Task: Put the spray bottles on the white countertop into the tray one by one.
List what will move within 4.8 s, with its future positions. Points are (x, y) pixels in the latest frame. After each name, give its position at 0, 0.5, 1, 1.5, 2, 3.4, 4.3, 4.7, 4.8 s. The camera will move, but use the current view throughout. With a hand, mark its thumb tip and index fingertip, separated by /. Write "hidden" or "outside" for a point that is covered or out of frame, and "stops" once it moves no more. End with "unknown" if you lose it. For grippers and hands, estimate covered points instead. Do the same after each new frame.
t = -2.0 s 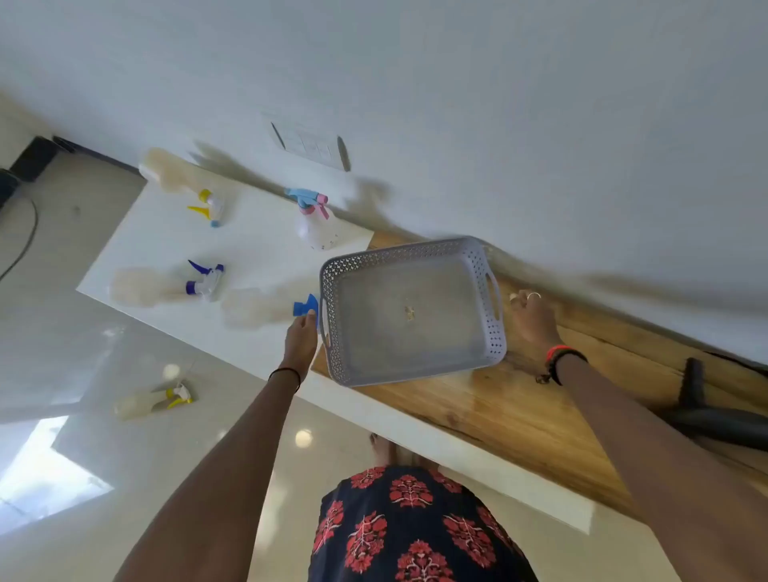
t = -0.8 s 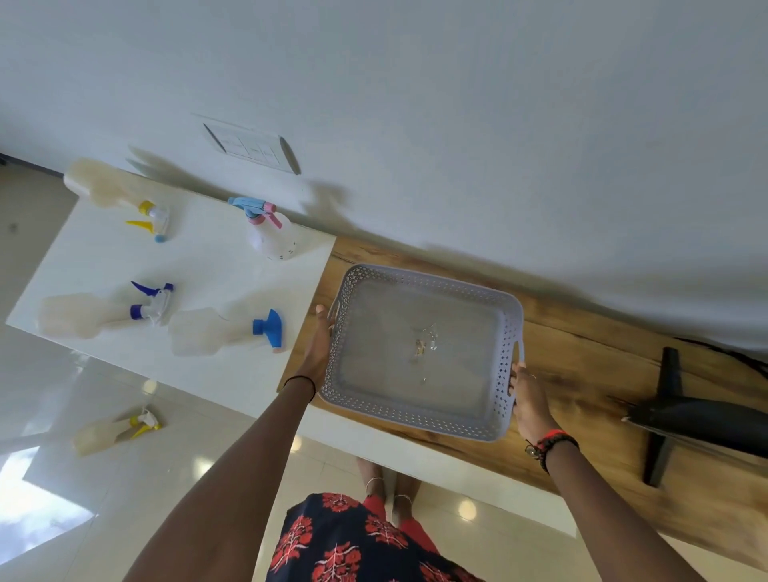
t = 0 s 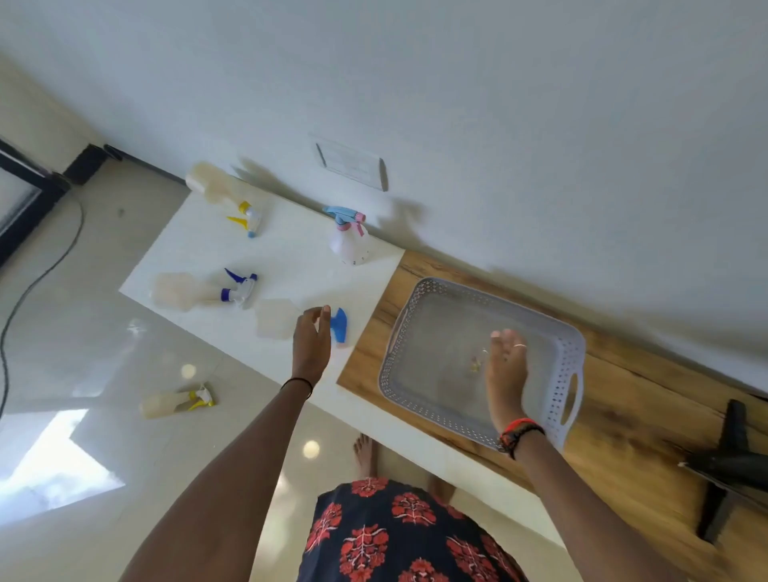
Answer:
spray bottle with blue labelled head: (294, 320) (294, 320) (300, 298) (314, 293) (398, 301) (438, 303) stops
left hand: (325, 311)/(330, 314) (291, 340)/(279, 308) (283, 318)/(278, 276) (312, 324)/(287, 286) (399, 332)/(369, 288) (425, 331)/(414, 304) (326, 252)/(325, 251) (331, 242)/(333, 248) (331, 239)/(331, 244)
right hand: (497, 336)/(502, 333) (327, 358)/(322, 362) (293, 327)/(297, 322) (321, 306)/(316, 310) (410, 307)/(401, 308) (460, 323)/(457, 322) (381, 237)/(370, 246) (373, 221)/(370, 220) (367, 224)/(362, 224)

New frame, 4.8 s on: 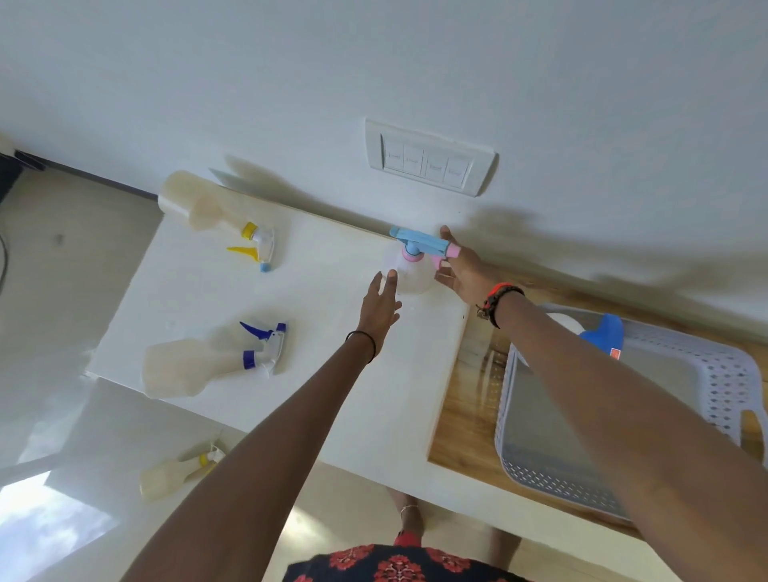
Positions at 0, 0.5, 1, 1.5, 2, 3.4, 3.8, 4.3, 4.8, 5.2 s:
spray bottle with light blue and pink head: (413, 263) (409, 296) (453, 383) (613, 457) (626, 407) (613, 360) stops
left hand: (393, 271)/(383, 273) (393, 298)/(377, 289) (442, 391)/(416, 365) (614, 457)/(572, 426) (628, 400)/(608, 394) (617, 429)/(634, 441) (510, 471)/(520, 463) (248, 436)/(246, 420) (201, 389)/(175, 328) (201, 386)/(189, 329)
right hand: (438, 242)/(425, 241) (427, 292)/(426, 283) (477, 374)/(470, 362) (647, 455)/(645, 454) (664, 415)/(650, 407) (651, 436)/(624, 428) (588, 444)/(572, 431) (338, 429)/(328, 425) (214, 391)/(225, 382) (217, 393)/(225, 374)

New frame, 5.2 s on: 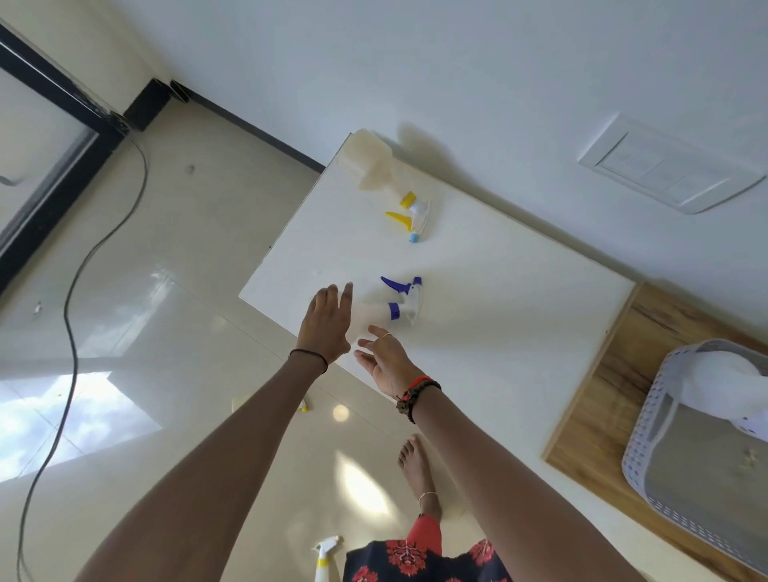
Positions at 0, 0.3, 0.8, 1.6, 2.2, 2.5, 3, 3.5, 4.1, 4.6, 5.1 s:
spray bottle with navy trigger and white head: (366, 312) (399, 320) (575, 406) outside outside outside outside stops
left hand: (345, 335)/(345, 280) (402, 359)/(370, 302) (575, 460)/(538, 374) outside outside outside outside outside (736, 544)/outside (471, 376)/(493, 368) (345, 191)/(330, 169)
right hand: (365, 345)/(366, 329) (403, 354)/(398, 331) (596, 403)/(577, 394) outside outside outside outside outside outside (566, 351)/(563, 350) (422, 177)/(415, 178)

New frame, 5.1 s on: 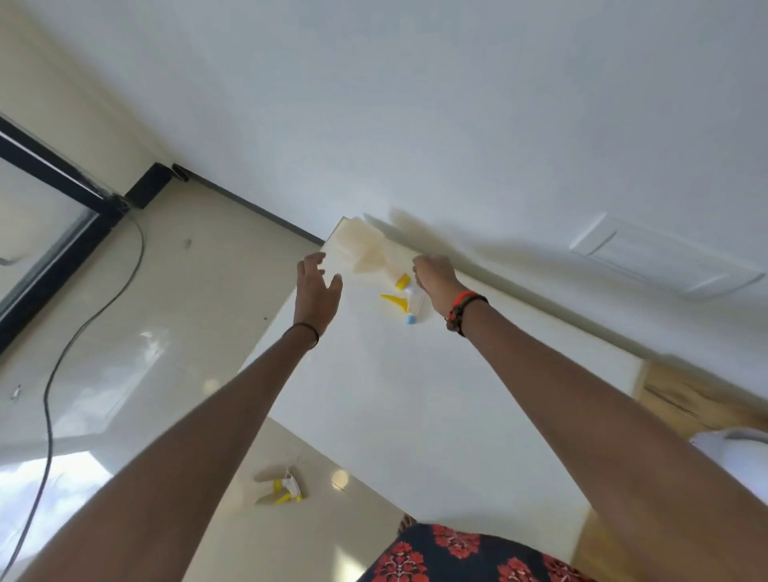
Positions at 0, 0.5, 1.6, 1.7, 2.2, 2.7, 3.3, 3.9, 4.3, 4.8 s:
spray bottle with yellow trigger and blue nozzle: (377, 258) (372, 258) (560, 512) (636, 574) outside outside (754, 574) outside stops
left hand: (339, 279)/(324, 258) (373, 248)/(345, 230) (556, 517)/(558, 502) (622, 577)/(618, 556) outside outside outside outside outside outside
right hand: (417, 263)/(410, 265) (379, 235)/(375, 251) (611, 538)/(589, 532) outside/(644, 581) outside outside/(754, 559) outside/(747, 546) outside outside outside

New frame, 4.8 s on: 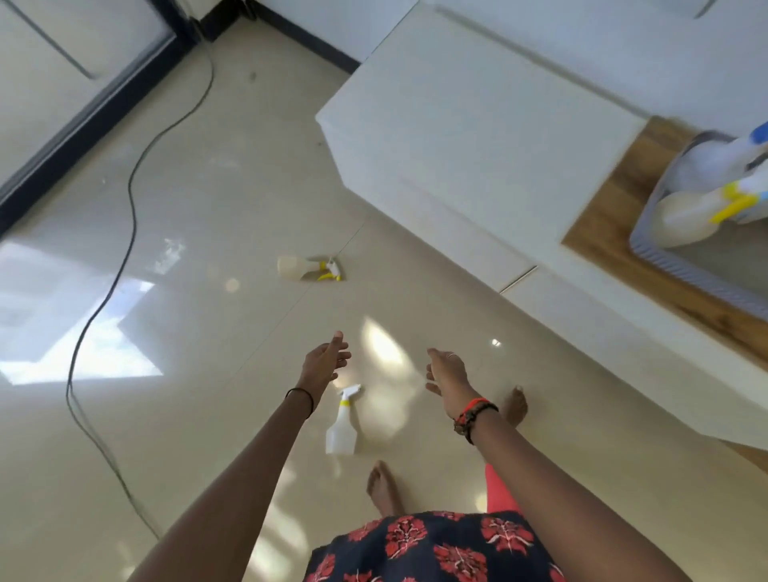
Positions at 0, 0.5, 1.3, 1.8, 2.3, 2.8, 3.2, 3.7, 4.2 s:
spray bottle with white trigger and yellow collar: (343, 425) (343, 425) (344, 415) (339, 397) (366, 377) (533, 348) (731, 315) outside outside
left hand: (335, 337)/(345, 351) (308, 419)/(312, 426) (354, 428)/(330, 416) (349, 407)/(321, 385) (378, 404)/(341, 360) (554, 398)/(512, 317) (765, 357)/(716, 294) outside outside
right hand: (425, 356)/(423, 366) (364, 407)/(370, 422) (349, 411)/(351, 422) (355, 392)/(354, 398) (383, 359)/(377, 367) (561, 352)/(544, 349) outside/(750, 321) outside outside

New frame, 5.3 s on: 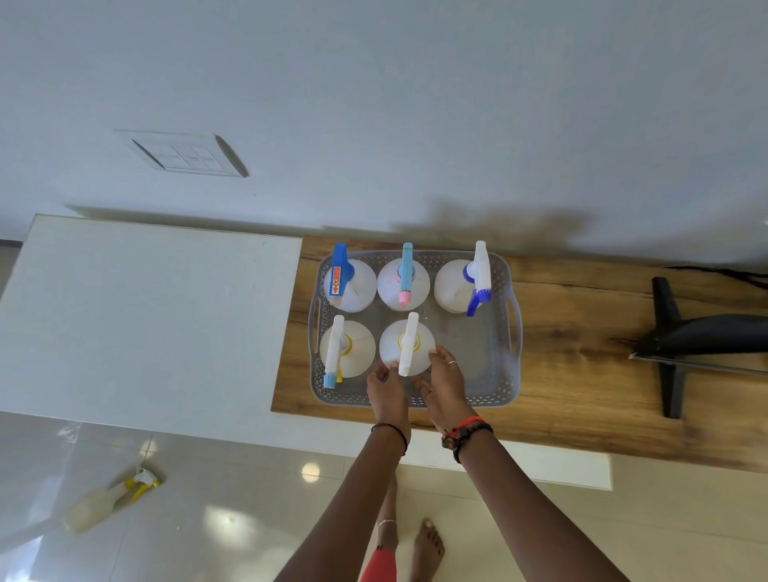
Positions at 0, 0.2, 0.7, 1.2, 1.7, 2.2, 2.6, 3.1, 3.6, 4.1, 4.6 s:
spray bottle with yellow trigger and yellow nozzle: (109, 500) (109, 500) (109, 500) (109, 500) (109, 500) (109, 500) (109, 500) (106, 497) (97, 498) outside outside
left hand: (398, 369)/(392, 363) (396, 372)/(390, 362) (340, 454)/(342, 444) outside outside outside outside (74, 498)/(69, 501) (70, 505)/(67, 502) outside outside
right hand: (428, 356)/(430, 346) (437, 361)/(434, 355) (417, 421)/(411, 427) (238, 556)/(246, 554) outside outside (12, 564)/(21, 575) (102, 494)/(98, 513) (72, 507)/(82, 505) outside outside

